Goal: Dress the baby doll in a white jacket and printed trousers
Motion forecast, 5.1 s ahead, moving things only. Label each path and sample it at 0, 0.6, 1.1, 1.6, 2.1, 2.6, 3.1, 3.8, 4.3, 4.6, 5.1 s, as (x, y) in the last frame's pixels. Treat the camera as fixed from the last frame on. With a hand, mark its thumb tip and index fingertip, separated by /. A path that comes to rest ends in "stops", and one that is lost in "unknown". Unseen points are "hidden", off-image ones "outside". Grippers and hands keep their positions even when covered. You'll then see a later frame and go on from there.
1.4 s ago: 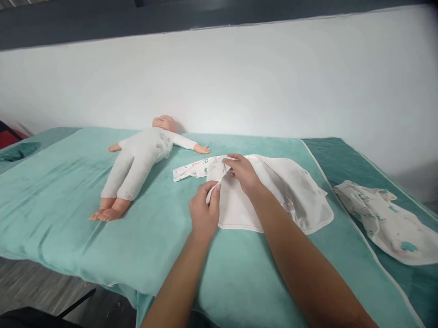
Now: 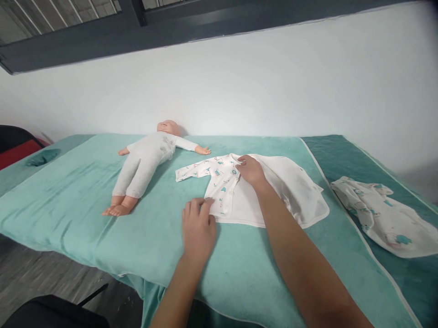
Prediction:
left hand: (204, 215)/(213, 202) (196, 200)/(195, 199) (181, 180)/(187, 171) (178, 176)/(184, 167) (195, 177)/(199, 171) (193, 174)/(194, 169) (191, 173)/(193, 169) (187, 173)/(188, 169) stops
right hand: (239, 167)/(238, 162) (227, 160)/(228, 157) (222, 170)/(219, 168) (219, 172)/(215, 169) (207, 187)/(207, 174) (298, 164)/(296, 163) (298, 175)/(302, 181) (325, 160)/(331, 155) (284, 168)/(281, 162) (298, 164)/(295, 163) (266, 177)/(265, 168)

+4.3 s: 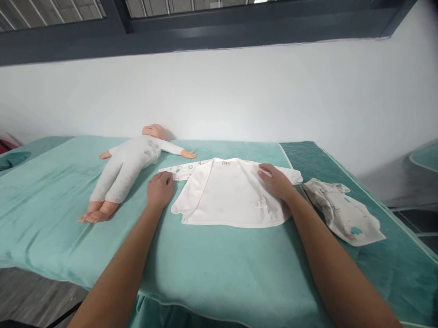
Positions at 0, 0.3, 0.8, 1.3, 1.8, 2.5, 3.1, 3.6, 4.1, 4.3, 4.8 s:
white baby jacket: (229, 192) (229, 192) (228, 192) (229, 192) (228, 192) (234, 204) stops
baby doll: (133, 159) (133, 159) (133, 159) (133, 159) (133, 159) (133, 159) (133, 159) (130, 162) (137, 163) (150, 153) (237, 177)
left hand: (171, 178)/(174, 176) (171, 178)/(174, 177) (171, 178)/(174, 176) (171, 179)/(174, 177) (171, 179)/(174, 177) (170, 180)/(174, 177) (169, 185)/(173, 179) (117, 166)/(114, 159) (121, 153)/(131, 160) (131, 145)/(143, 150) (223, 173)/(226, 168)
right hand: (262, 172)/(260, 166) (275, 168)/(273, 167) (247, 181)/(247, 172) (260, 170)/(263, 171) (254, 172)/(255, 164) (254, 171)/(256, 167) (240, 194)/(242, 181) (165, 148)/(172, 141) (141, 136)/(144, 137) (156, 126)/(162, 131) (232, 136)/(235, 137)

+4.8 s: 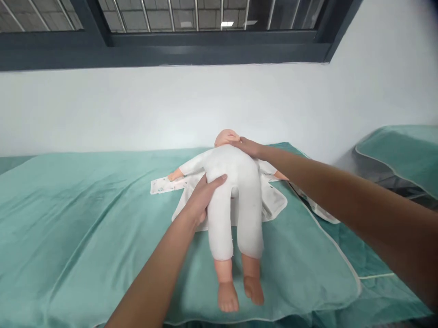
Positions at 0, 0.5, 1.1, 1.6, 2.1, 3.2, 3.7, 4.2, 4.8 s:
white baby jacket: (234, 202) (234, 202) (213, 204) (212, 201) (210, 202) (207, 201) (201, 195) (201, 179) (210, 179)
baby doll: (233, 179) (232, 186) (236, 188) (240, 188) (239, 188) (238, 186) (229, 184) (225, 187) (227, 187)
right hand: (226, 142)/(226, 143) (215, 157)/(215, 151) (191, 171)/(191, 166) (189, 179)/(199, 175) (191, 180)/(199, 176) (252, 163)/(251, 165) (244, 164)/(241, 156) (238, 171)/(233, 159) (239, 172)/(236, 161)

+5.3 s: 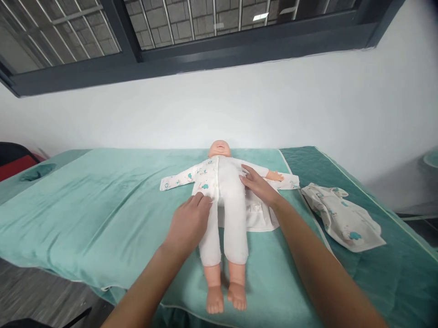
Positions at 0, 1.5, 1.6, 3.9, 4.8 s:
white baby jacket: (209, 180) (251, 199) (251, 199) (226, 174) (223, 181)
left hand: (208, 205)/(212, 208) (261, 174)/(259, 166) (262, 173)/(262, 166) (219, 155)/(223, 154) (224, 167)/(224, 158)
right hand: (240, 177)/(240, 166) (295, 164)/(296, 161) (296, 164)/(300, 161) (245, 176)/(236, 172) (242, 183)/(238, 182)

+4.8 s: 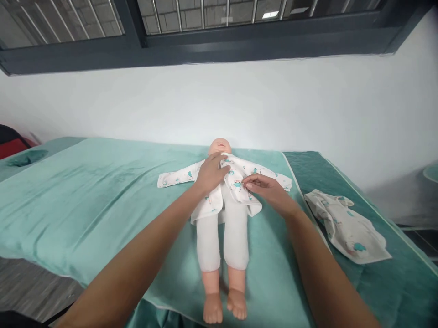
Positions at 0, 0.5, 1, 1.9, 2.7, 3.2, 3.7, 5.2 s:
white baby jacket: (227, 182) (217, 191) (220, 189) (216, 193) (215, 193) (220, 186) (225, 170) (223, 175)
baby doll: (223, 196) (223, 196) (223, 196) (223, 196) (223, 196) (224, 196) (229, 184) (227, 190)
left hand: (228, 167)/(229, 158) (200, 204)/(204, 192) (194, 218)/(195, 217) (190, 224)/(193, 209) (189, 202)/(192, 196) (205, 176)/(212, 178) (212, 166)/(220, 167) (166, 169)/(163, 166)
right hand: (247, 185)/(243, 184) (251, 219)/(250, 203) (251, 213)/(249, 205) (260, 214)/(256, 196) (265, 197)/(262, 189) unknown

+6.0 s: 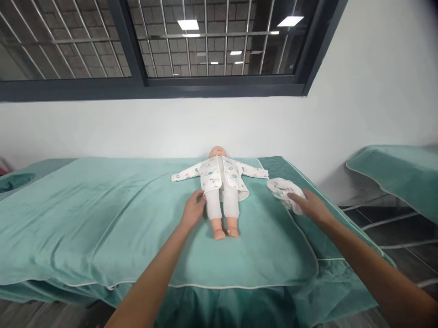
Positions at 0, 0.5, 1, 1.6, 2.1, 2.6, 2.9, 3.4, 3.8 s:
printed baby trousers: (286, 193) (235, 192) (232, 187) (227, 177) (227, 170) (224, 184) (253, 210) (232, 218) (236, 213)
left hand: (204, 196)/(206, 192) (228, 211)/(217, 179) (231, 207)/(222, 179) (206, 168)/(208, 166) (195, 120)/(190, 133) (206, 124)/(195, 125) (260, 171)/(247, 157) (243, 172)/(237, 174) (245, 193)/(247, 179)
right hand: (287, 195)/(293, 198) (252, 184)/(233, 187) (223, 199)/(217, 196) (239, 172)/(243, 172) (266, 140)/(254, 136) (260, 145)/(259, 152) (257, 134)/(257, 153) (234, 184)/(237, 190) (250, 167)/(238, 176)

